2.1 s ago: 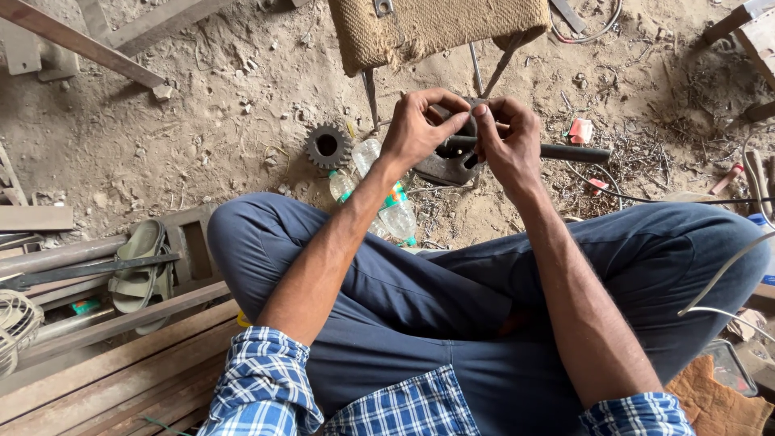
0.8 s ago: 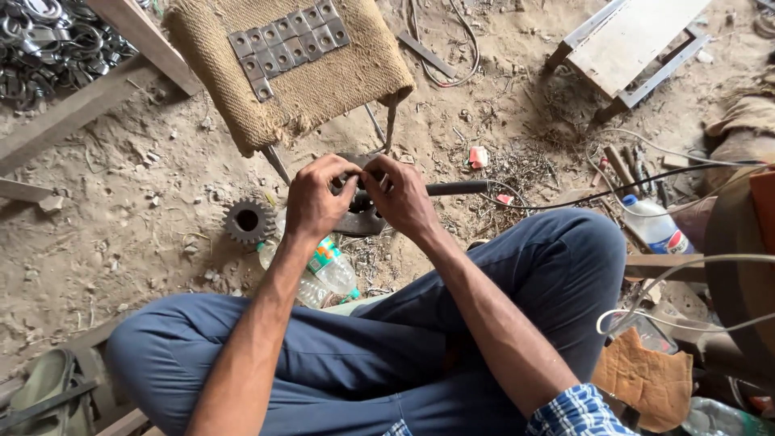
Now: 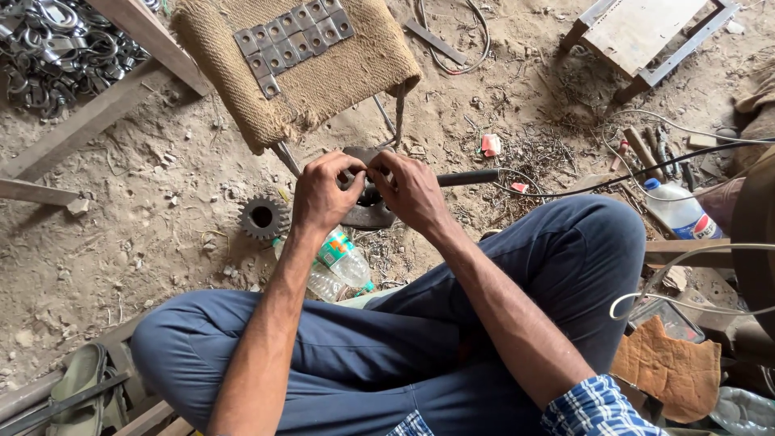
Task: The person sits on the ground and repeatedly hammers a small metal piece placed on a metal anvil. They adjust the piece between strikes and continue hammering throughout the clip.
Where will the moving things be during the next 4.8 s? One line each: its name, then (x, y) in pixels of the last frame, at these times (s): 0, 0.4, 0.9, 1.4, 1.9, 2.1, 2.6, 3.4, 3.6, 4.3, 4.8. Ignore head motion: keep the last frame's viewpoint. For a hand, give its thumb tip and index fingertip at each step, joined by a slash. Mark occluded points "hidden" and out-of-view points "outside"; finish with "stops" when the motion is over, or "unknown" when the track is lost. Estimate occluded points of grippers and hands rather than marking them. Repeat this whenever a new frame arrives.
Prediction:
thin short metal pin: hidden hidden (339, 171) (338, 168) (296, 160) (309, 155) (356, 166) (356, 167) (356, 167) (353, 173) hidden
left hand: (362, 174)/(362, 171) (359, 171)/(362, 167) (361, 170)/(364, 164) (366, 168)/(366, 167) (304, 140)/(301, 134) (321, 152)/(322, 139) (369, 170)/(368, 162) stops

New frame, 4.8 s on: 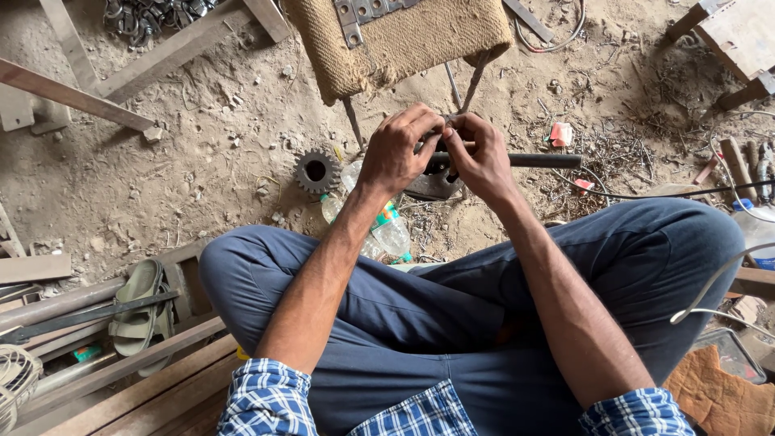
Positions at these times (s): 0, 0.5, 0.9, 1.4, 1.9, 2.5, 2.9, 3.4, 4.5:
ball-peen hammer with black handle: (512, 160) (512, 160) (512, 160) (512, 160) (512, 160) (512, 160) (512, 160) (512, 160) (496, 159)
thin short metal pin: hidden hidden hidden hidden (432, 136) hidden hidden hidden (386, 124)
left hand: (439, 137)/(440, 129) (436, 131)/(435, 130) (424, 119)/(422, 123) (383, 114)/(380, 113) (439, 142)/(437, 134) (438, 138)/(435, 133) (437, 142)/(440, 133) (440, 137)/(442, 125) (405, 121)/(401, 122)
right hand: (447, 129)/(445, 133) (449, 127)/(449, 134) (447, 135)/(451, 141) (450, 137)/(453, 141) (449, 135)/(452, 135) (446, 136)/(448, 137) (447, 137)/(445, 137) (449, 131)/(447, 132) (449, 150)/(462, 143)

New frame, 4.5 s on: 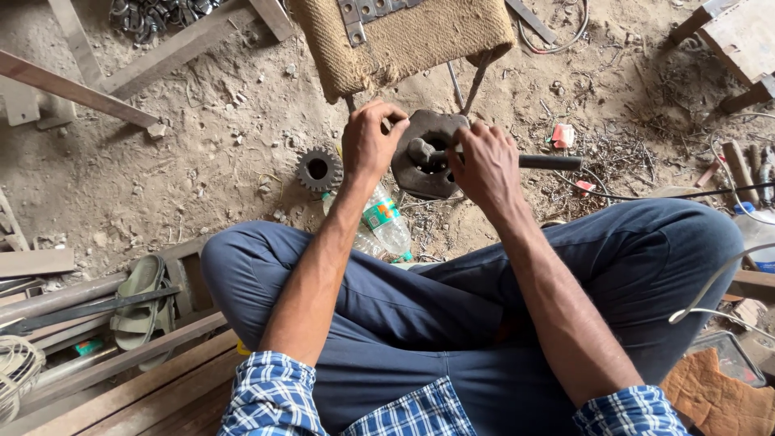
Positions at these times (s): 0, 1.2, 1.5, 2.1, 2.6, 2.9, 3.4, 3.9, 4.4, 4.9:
ball-peen hammer with black handle: (496, 160) (464, 140) (449, 159) (453, 133) (447, 162) (452, 132) (463, 153) (473, 128) (475, 135) (476, 137)
thin short metal pin: (387, 124) hidden hidden hidden hidden hidden hidden hidden (375, 115) hidden
left hand: (406, 121)/(402, 122) (364, 99)/(372, 86) (359, 90)/(364, 76) (357, 91)/(362, 79) (355, 98)/(360, 84) (355, 98)/(362, 86) (370, 103)/(373, 99) (404, 129)/(394, 121) (372, 114)/(367, 97) (381, 117)/(379, 110)
right hand: (450, 150)/(462, 144) (450, 137)/(434, 114) (433, 151)/(412, 131) (449, 132)/(447, 108) (430, 157)/(415, 135) (450, 134)/(449, 108) (447, 148)/(442, 127) (477, 131)/(472, 111) (464, 139)/(469, 108) (465, 142)/(470, 116)

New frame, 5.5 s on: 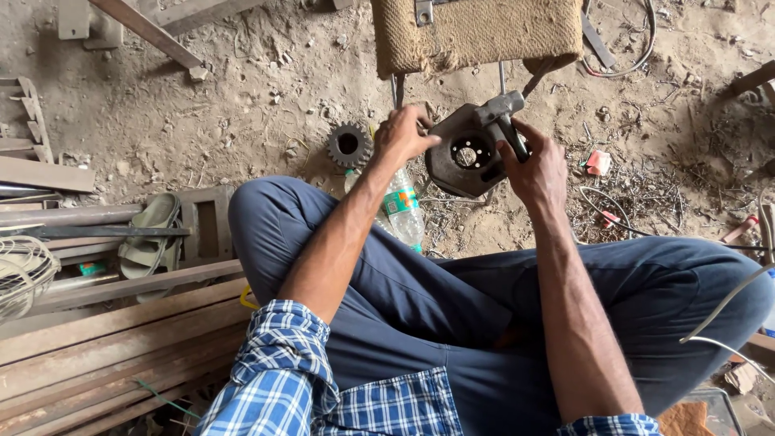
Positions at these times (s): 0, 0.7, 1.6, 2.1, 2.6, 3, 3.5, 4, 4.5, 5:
ball-peen hammer with black handle: (517, 145) (532, 156) (541, 159) (541, 159) (541, 159) (541, 159) (541, 159) (541, 159) (516, 170) (537, 172)
small metal hinge plate with hole: hidden hidden hidden hidden hidden hidden hidden (492, 148) (416, 125) (420, 129)
left hand: (427, 128)/(425, 121) (433, 132)/(433, 120) (425, 141)/(421, 121) (426, 141)/(422, 120) (431, 142)/(427, 120) (437, 142)/(433, 122) (459, 119)/(466, 103) (478, 149)/(483, 143) (417, 125)/(416, 111) (423, 129)/(423, 120)
right hand: (503, 144)/(516, 119) (496, 155)/(500, 149) outside outside outside outside (500, 199)/(509, 192) (502, 170)/(518, 145) (515, 173)/(519, 159) (512, 171)/(528, 146)

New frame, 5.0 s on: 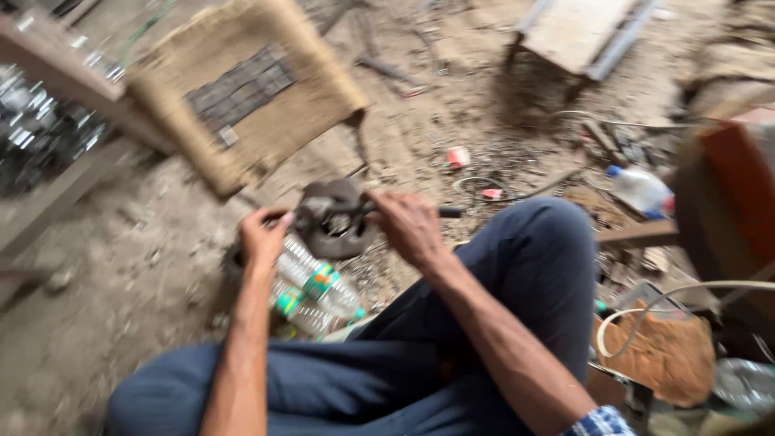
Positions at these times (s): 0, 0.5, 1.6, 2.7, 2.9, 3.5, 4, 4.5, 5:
ball-peen hammer with black handle: (387, 210) (356, 196) (343, 212) (351, 225) (348, 227) (357, 200) (358, 202) (346, 209) (328, 217)
small metal hinge plate with hole: (288, 219) (305, 213) (304, 208) (293, 216) (293, 213) (278, 188) (297, 198) (309, 207) (309, 206)
left hand: (291, 217)/(287, 210) (300, 206)/(296, 201) (296, 201)/(278, 196) (297, 212)/(293, 213) (297, 208)/(291, 209) (290, 186)/(285, 172) (306, 202)/(302, 183) (295, 208)/(298, 190) (266, 197)/(267, 186)
right hand: (371, 218)/(370, 193) (366, 206)/(354, 181) (359, 217)/(340, 198) (354, 230)/(335, 216) (352, 234)/(335, 217) (371, 208)/(362, 189) (371, 212)/(362, 192) (362, 216)/(344, 192) (344, 227)/(318, 206)

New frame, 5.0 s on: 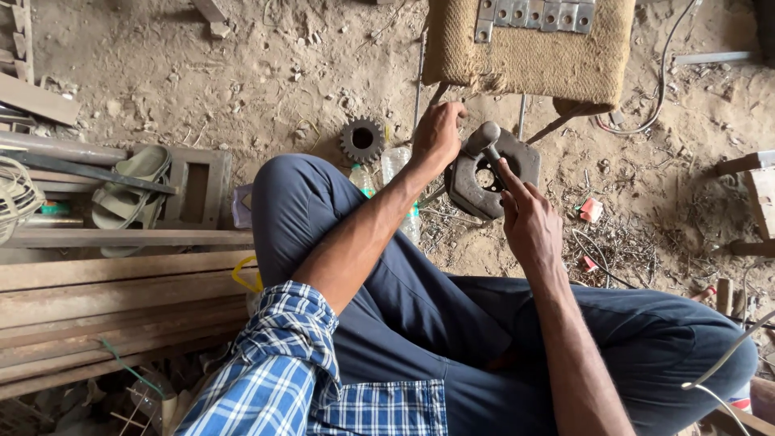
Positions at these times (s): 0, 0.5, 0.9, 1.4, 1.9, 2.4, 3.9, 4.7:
ball-peen hammer with black handle: (505, 174) (522, 167) (512, 172) (516, 170) (514, 178) (528, 176) (515, 187) (514, 195)
small metal hinge plate with hole: (470, 148) (470, 148) (473, 150) (476, 150) (468, 137) (467, 140) (456, 150) (449, 143)
left hand: (451, 111)/(463, 104) (442, 129)/(459, 127) (458, 125)/(465, 125) (461, 115)/(468, 115) (467, 132)/(475, 114) (462, 120)/(476, 116) (440, 142)/(451, 143) (452, 142)/(458, 131)
right hand: (504, 193)/(503, 158) (521, 186)/(526, 155) (513, 187)/(514, 159) (516, 189)/(517, 160) (515, 190)/(516, 161) (528, 188)/(533, 160) (508, 197)/(508, 165) (505, 200)/(504, 165)

